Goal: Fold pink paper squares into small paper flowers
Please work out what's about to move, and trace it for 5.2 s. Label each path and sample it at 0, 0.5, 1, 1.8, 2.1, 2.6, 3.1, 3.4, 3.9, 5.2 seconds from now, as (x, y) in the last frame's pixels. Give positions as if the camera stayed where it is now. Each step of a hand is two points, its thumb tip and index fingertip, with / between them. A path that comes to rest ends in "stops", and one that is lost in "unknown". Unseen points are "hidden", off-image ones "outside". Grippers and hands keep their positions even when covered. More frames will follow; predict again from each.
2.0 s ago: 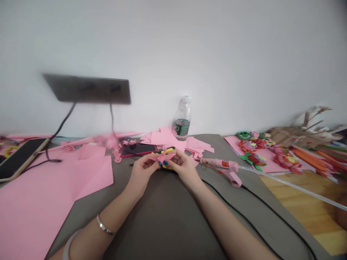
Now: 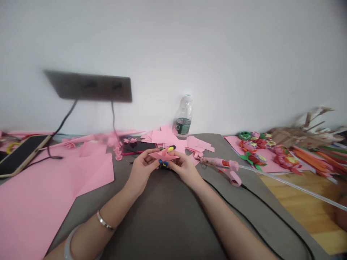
left hand: (162, 160)/(160, 150) (160, 163)/(161, 154) (160, 163)/(164, 158) (164, 162)/(164, 158) (165, 161)/(164, 159) (165, 163)/(165, 160) (161, 156)/(161, 162) (155, 151)/(160, 157) (166, 161)/(162, 163) (164, 159)/(163, 159)
right hand: (164, 161)/(164, 158) (166, 163)/(162, 161) (166, 162)/(163, 162) (167, 158)/(167, 158) (166, 159)/(167, 160) (169, 155)/(169, 162) (169, 155)/(170, 162) (167, 156)/(166, 163) (165, 158)/(169, 156) (168, 160)/(167, 159)

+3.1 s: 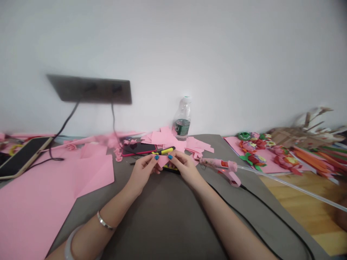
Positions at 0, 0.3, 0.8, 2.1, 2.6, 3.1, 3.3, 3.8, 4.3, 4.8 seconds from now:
folded pink paper square: (162, 160) (158, 159) (163, 161) (162, 161) (163, 164) (163, 165) (164, 165) stops
left hand: (161, 157)/(161, 163) (154, 152)/(159, 158) (165, 162)/(161, 163) (163, 160)/(162, 160) (163, 160)/(162, 160) (161, 158)/(161, 158) (163, 159)/(163, 158) (164, 160)/(164, 162) (165, 165)/(160, 176) (166, 161)/(164, 173)

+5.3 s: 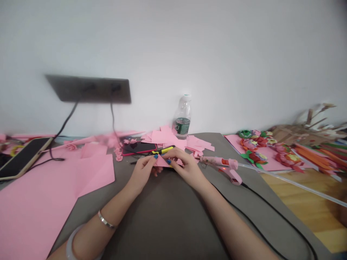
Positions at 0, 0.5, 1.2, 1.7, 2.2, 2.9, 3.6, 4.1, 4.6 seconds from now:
folded pink paper square: (161, 162) (160, 162) (164, 165) (161, 163) (165, 166) (165, 169) (165, 165) (164, 162) (163, 162)
left hand: (160, 155)/(162, 166) (158, 156)/(162, 166) (164, 159)/(166, 169) (168, 166)/(169, 168) (168, 165)/(172, 170) (172, 167)/(167, 176) (168, 164)/(170, 172) (167, 163)/(169, 168) (169, 163)/(172, 170)
right hand: (168, 159)/(161, 160) (169, 159)/(163, 161) (165, 161)/(167, 163) (166, 159)/(170, 162) (166, 160)/(168, 162) (167, 161)/(172, 167) (168, 158)/(171, 163) (169, 157)/(167, 157) (166, 160)/(164, 159)

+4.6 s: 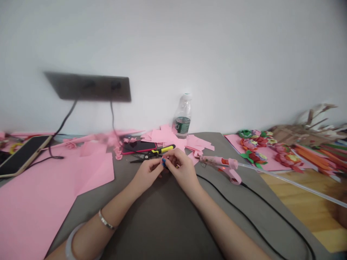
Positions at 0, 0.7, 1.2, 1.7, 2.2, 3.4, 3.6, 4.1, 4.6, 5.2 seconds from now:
left hand: (169, 162)/(172, 169) (167, 160)/(170, 160) (163, 156)/(166, 158) (164, 156)/(167, 158) (166, 159)/(170, 159) (167, 160)/(172, 160) (167, 161)/(171, 161) (170, 164)/(168, 162) (166, 161)/(166, 160) (162, 157)/(161, 155)

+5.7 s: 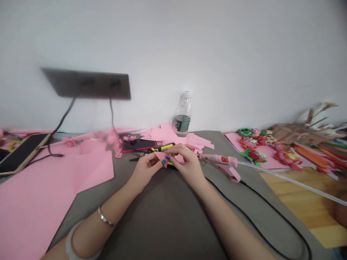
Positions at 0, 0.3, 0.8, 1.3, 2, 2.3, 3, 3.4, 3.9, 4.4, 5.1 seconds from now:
left hand: (168, 160)/(167, 162) (164, 157)/(164, 154) (165, 159)/(166, 152) (161, 161)/(166, 155) (160, 158)/(162, 161) (160, 158)/(163, 162) (162, 156)/(163, 159) (161, 155)/(160, 158) (162, 155)/(162, 156) (162, 155)/(163, 156) (164, 157)/(165, 156)
right hand: (169, 154)/(164, 154) (168, 155)/(166, 156) (169, 156)/(166, 158) (168, 159)/(164, 160) (165, 161)/(165, 159) (168, 162)/(167, 159) (167, 164)/(167, 163) (166, 165)/(165, 164) (165, 163)/(165, 165) (165, 162)/(165, 163) (164, 160)/(170, 160)

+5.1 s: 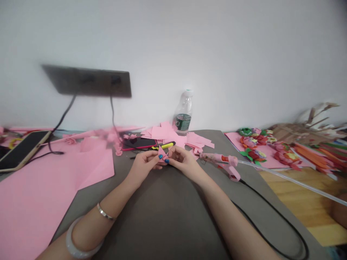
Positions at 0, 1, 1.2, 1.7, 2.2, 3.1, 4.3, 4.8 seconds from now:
folded pink paper square: (162, 155) (168, 161) (166, 155) stops
left hand: (164, 156)/(165, 155) (171, 163)/(164, 157) (168, 160)/(166, 157) (166, 157)/(163, 159) stops
right hand: (165, 159)/(170, 159) (168, 154)/(170, 156) stops

